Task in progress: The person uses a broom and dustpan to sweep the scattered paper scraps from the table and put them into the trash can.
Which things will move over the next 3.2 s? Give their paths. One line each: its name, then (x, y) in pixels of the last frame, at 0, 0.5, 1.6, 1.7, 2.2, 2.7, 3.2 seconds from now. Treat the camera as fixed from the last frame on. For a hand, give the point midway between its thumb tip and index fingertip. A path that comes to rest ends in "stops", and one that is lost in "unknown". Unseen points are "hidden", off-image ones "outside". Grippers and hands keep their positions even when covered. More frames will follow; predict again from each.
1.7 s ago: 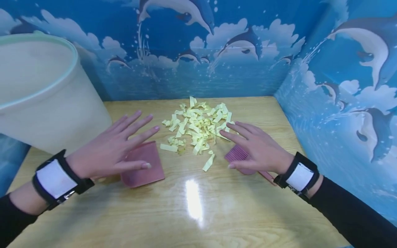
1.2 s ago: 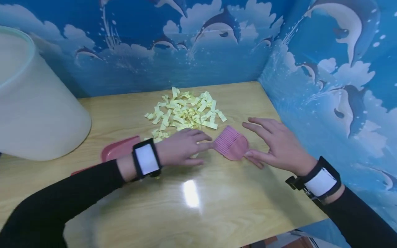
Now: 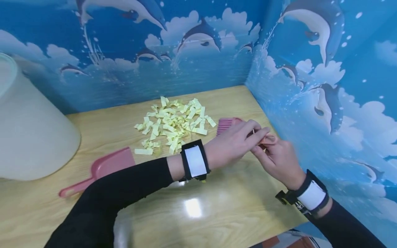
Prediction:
pink hand brush: (233, 125) (203, 145) (138, 149) (140, 141) (146, 146) (167, 146) (145, 147)
pink dustpan: (110, 166) (110, 166) (113, 169) (114, 168) (119, 170) (128, 170) (134, 170)
pile of yellow paper scraps: (175, 123) (175, 123) (168, 123) (168, 123) (168, 123) (169, 123) (164, 119)
left hand: (259, 136) (205, 134) (71, 178) (71, 177) (77, 179) (88, 179) (95, 178)
right hand: (253, 148) (210, 137) (156, 150) (155, 145) (163, 151) (173, 147) (153, 144)

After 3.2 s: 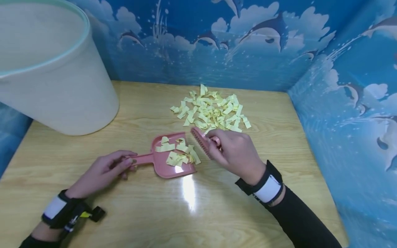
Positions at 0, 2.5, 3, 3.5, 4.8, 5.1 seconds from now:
pink hand brush: (202, 142) (234, 157) (236, 156) (210, 122) (213, 130) (201, 133)
pink dustpan: (169, 156) hidden hidden (121, 108) (168, 155) (168, 154)
right hand: (208, 139) (244, 147) (245, 148) (215, 133) (218, 140) (207, 139)

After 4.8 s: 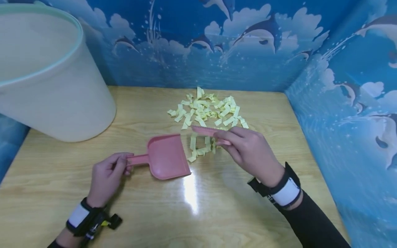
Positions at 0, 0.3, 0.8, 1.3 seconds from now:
pink hand brush: (207, 132) (197, 136) (234, 142) (191, 148)
left hand: (128, 156) (129, 154) (133, 153) (137, 154)
right hand: (213, 142) (202, 141) (235, 138) (197, 143)

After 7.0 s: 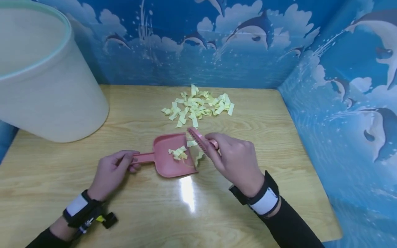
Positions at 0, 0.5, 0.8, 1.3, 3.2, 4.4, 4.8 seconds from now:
pink hand brush: (200, 141) (205, 150) (191, 142) (199, 139) (231, 150) (231, 111) (218, 120)
pink dustpan: (171, 156) (169, 158) (171, 158) (167, 156) hidden (104, 109) (149, 140)
right hand: (204, 142) (208, 146) (199, 139) (202, 137) (245, 142) (232, 113) (225, 126)

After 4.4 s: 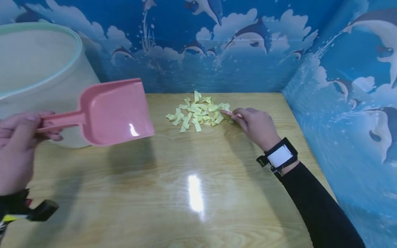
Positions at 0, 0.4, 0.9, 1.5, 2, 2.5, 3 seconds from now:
pink hand brush: (230, 114) (217, 123) (205, 139) (205, 143) (208, 136) (217, 139) (175, 144)
pink dustpan: (110, 114) (152, 143) (162, 153) (166, 157) (168, 157) (169, 158) (171, 160)
pile of yellow paper scraps: (199, 113) (196, 116) (195, 115) (193, 115) (192, 114) stops
left hand: (47, 113) (108, 141) (126, 149) (131, 151) (134, 151) (135, 152) (138, 152)
right hand: (232, 116) (223, 129) (212, 143) (212, 146) (214, 140) (218, 139) (178, 146)

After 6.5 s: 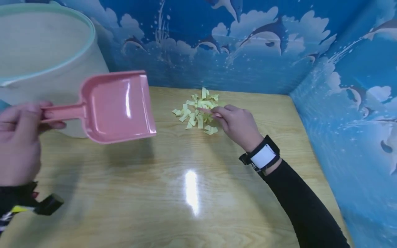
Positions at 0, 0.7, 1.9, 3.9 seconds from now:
pink hand brush: (208, 112) (197, 125) (175, 140) (242, 128)
pink dustpan: hidden (152, 151) (169, 153) hidden
right hand: (211, 117) (203, 131) (181, 137) (248, 117)

